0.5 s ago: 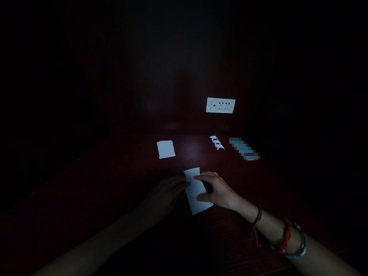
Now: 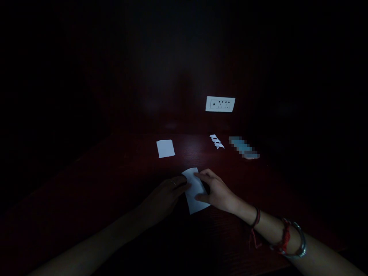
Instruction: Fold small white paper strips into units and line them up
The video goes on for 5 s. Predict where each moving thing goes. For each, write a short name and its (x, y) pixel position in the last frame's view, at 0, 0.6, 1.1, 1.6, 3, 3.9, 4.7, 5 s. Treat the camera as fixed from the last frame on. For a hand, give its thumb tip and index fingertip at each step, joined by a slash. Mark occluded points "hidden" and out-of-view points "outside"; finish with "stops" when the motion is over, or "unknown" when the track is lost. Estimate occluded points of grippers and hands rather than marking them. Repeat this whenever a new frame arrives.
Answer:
white paper sheet: (195, 190) (194, 193) (195, 194) (194, 195) (194, 200) (194, 202) (193, 203) (195, 207)
left hand: (175, 194)/(192, 186) (178, 198)/(194, 191) (177, 200)/(194, 192) (177, 203)/(190, 187) (181, 197)/(193, 189) (185, 189)/(188, 190) (186, 189)/(190, 188) (187, 192)/(190, 193)
right hand: (197, 199)/(192, 175) (196, 200)/(191, 174) (196, 201)/(192, 173) (197, 198)/(194, 170) (203, 187)/(194, 187) (197, 192)/(190, 187) (196, 189)/(192, 187) (198, 186)/(195, 191)

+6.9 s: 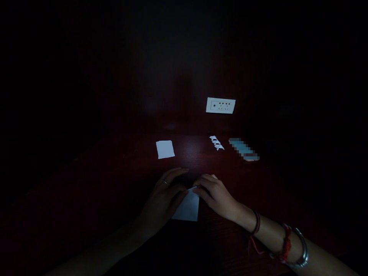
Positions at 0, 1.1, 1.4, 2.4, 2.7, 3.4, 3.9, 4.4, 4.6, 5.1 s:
white paper sheet: (188, 205) (190, 203) (192, 203) (198, 207) (196, 204) (188, 187) (183, 188) stops
left hand: (184, 191)/(189, 192) (181, 191)/(184, 195) (181, 191)/(183, 195) (183, 206)/(190, 203) (180, 206)/(184, 205) (179, 203)/(185, 201) (176, 194)/(179, 179) (181, 197)/(180, 188) (182, 197)/(181, 190) (178, 193)/(178, 184)
right hand: (195, 190)/(192, 191) (197, 191)/(198, 194) (197, 188)/(197, 187) (200, 195)/(195, 194) (204, 197)/(198, 182) (205, 195)/(199, 176) (200, 196)/(190, 180) (197, 193)/(191, 182) (196, 200)/(189, 196) (197, 192)/(191, 187)

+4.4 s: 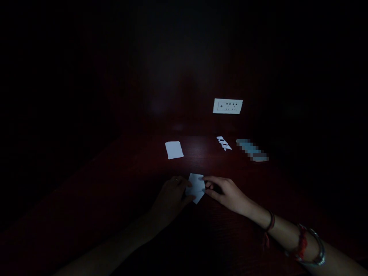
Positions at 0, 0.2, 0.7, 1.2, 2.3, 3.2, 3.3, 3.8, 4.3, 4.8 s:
white paper sheet: (196, 188) (195, 186) (195, 187) (197, 187) (199, 191) (198, 192) (198, 192) (198, 193) (199, 196) (200, 190)
left hand: (192, 196)/(191, 187) (193, 195)/(191, 188) (189, 192)/(188, 183) (190, 191)/(192, 185) (191, 191)/(197, 184) (191, 191)/(195, 190) (191, 191)/(194, 190) (192, 189)/(195, 185) (194, 189)/(193, 190) (197, 188)/(199, 186)
right hand: (208, 192)/(201, 181) (207, 198)/(200, 194) (207, 191)/(201, 186) (207, 192)/(198, 180) (208, 189)/(199, 178) (207, 187)/(201, 188) (208, 188)/(201, 188) (207, 189)/(201, 190) (206, 190)/(202, 190) (206, 186)/(204, 185)

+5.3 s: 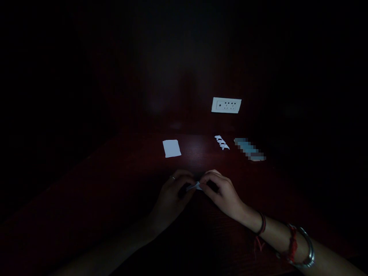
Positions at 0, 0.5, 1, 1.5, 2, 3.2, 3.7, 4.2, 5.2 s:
white paper sheet: (197, 186) (198, 187) (198, 189) (198, 185) (198, 190) (198, 197) stops
left hand: (193, 187)/(197, 186) (193, 187)/(198, 187) (193, 187)/(197, 188) (190, 186)/(194, 183) (192, 190)/(195, 177) (190, 196)/(197, 184) (188, 202)/(197, 199) (185, 202)/(196, 198) (184, 205)/(197, 199)
right hand: (203, 185)/(200, 186) (202, 187)/(198, 185) (201, 187)/(197, 188) (204, 183)/(200, 181) (204, 184)/(201, 185) (202, 192)/(198, 190) (202, 196)/(197, 199) (203, 197)/(196, 196) (207, 203)/(199, 194)

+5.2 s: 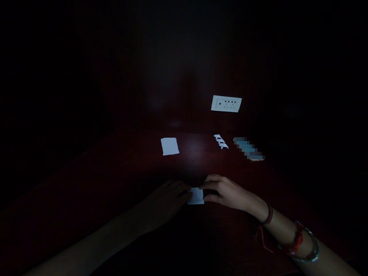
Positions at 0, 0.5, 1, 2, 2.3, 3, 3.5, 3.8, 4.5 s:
right hand: (206, 200)/(198, 191) (205, 203)/(199, 198) (206, 200)/(202, 200) (207, 188)/(206, 191) (206, 187)/(205, 191) (205, 187)/(204, 190) (205, 186)/(205, 190) (204, 186)/(204, 190) (205, 186)/(202, 189)

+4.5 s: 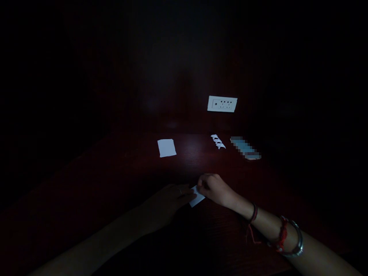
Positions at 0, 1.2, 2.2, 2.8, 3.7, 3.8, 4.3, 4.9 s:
white paper sheet: (197, 197) (192, 196) (189, 189) stops
left hand: (178, 204)/(197, 196) (171, 199)/(195, 196) (176, 197)/(190, 191) (177, 203)/(193, 193) (178, 201)/(194, 194) (177, 200)/(193, 193) (176, 201)/(192, 192) (176, 197)/(193, 191)
right hand: (202, 187)/(199, 190) (204, 195)/(195, 198) (204, 195)/(194, 196) (200, 184)/(195, 180) (199, 189)/(195, 191) (199, 190)/(195, 193) (201, 193)/(194, 195) (204, 194)/(195, 195)

